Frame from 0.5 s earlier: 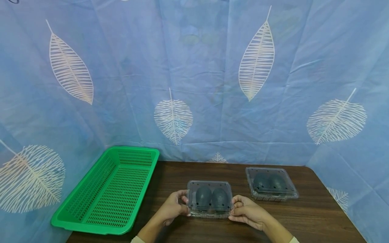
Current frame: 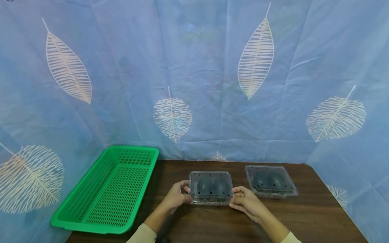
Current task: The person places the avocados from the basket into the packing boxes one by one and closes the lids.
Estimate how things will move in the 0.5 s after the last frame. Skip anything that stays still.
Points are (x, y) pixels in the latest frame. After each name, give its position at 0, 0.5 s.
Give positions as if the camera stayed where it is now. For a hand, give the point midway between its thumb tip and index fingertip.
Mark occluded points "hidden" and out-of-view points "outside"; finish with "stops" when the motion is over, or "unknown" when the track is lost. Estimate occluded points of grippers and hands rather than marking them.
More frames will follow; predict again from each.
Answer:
left hand: (196, 192) (199, 184)
right hand: (235, 195) (237, 187)

